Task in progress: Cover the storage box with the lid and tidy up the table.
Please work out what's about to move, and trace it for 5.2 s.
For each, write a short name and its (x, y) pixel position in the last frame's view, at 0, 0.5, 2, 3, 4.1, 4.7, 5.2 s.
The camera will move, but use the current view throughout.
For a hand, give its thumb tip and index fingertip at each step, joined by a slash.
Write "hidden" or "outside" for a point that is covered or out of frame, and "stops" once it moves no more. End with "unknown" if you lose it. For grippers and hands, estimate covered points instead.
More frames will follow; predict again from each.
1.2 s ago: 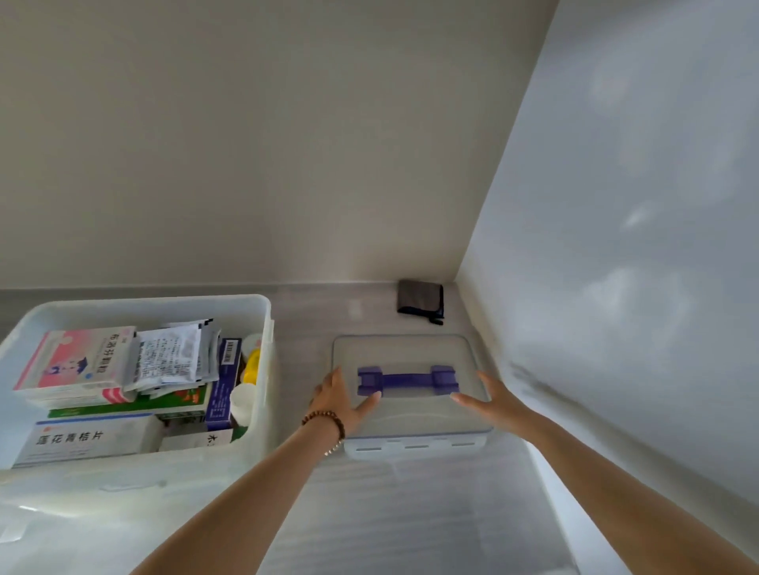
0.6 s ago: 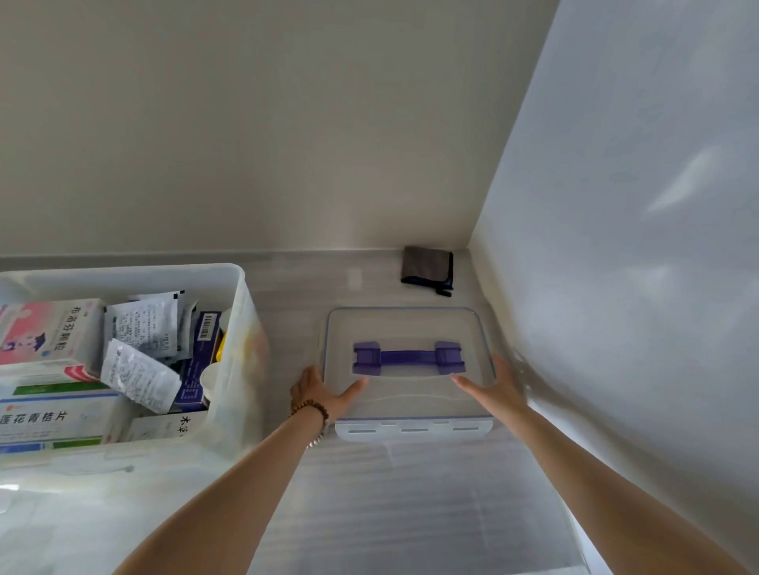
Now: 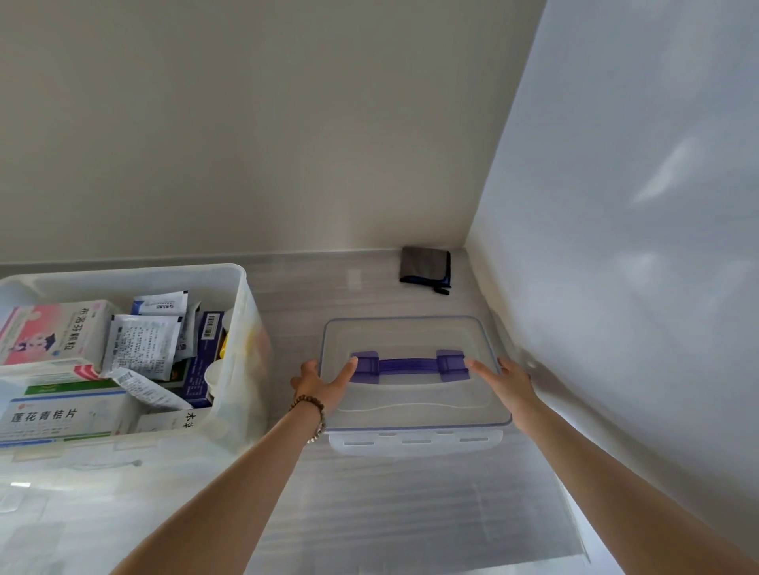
clear plastic lid with purple handle: (413, 372) (388, 285) (94, 348) (103, 348) (45, 360) (43, 359) (122, 351)
left hand: (357, 358)/(318, 359) (287, 256)/(260, 250) outside outside outside/(8, 360) outside/(11, 356) (79, 257)/(108, 264)
right hand: (466, 359)/(493, 358) (475, 272)/(476, 292) (194, 329)/(265, 312) (191, 324)/(217, 317) (37, 483)/(80, 356) (30, 470)/(70, 360) (81, 273)/(155, 266)

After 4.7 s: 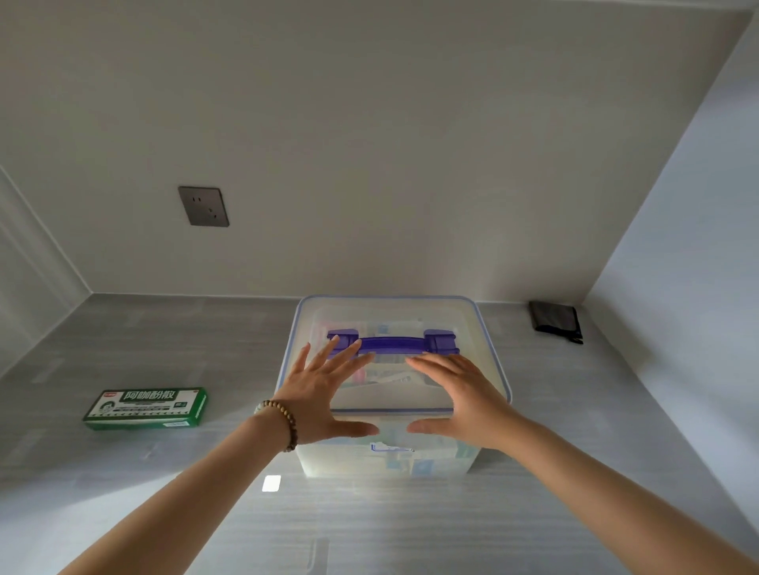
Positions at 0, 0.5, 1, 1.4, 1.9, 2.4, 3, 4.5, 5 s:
clear plastic lid with purple handle: (393, 351) (393, 348) (393, 347) (388, 333) stops
clear ribbed drinking glass: outside outside outside outside outside outside outside (175, 219) (205, 359)
left hand: (375, 424)/(372, 348) (377, 286)/(368, 295) (380, 284)/(366, 301) (370, 274)/(365, 291) outside outside outside (113, 205)/(113, 162) (168, 372)/(173, 329)
right hand: (407, 426)/(404, 354) (387, 297)/(403, 298) (383, 307)/(406, 305) (395, 304)/(406, 293) (485, 38)/(467, 6) outside outside (121, 199)/(155, 157) (161, 373)/(185, 332)

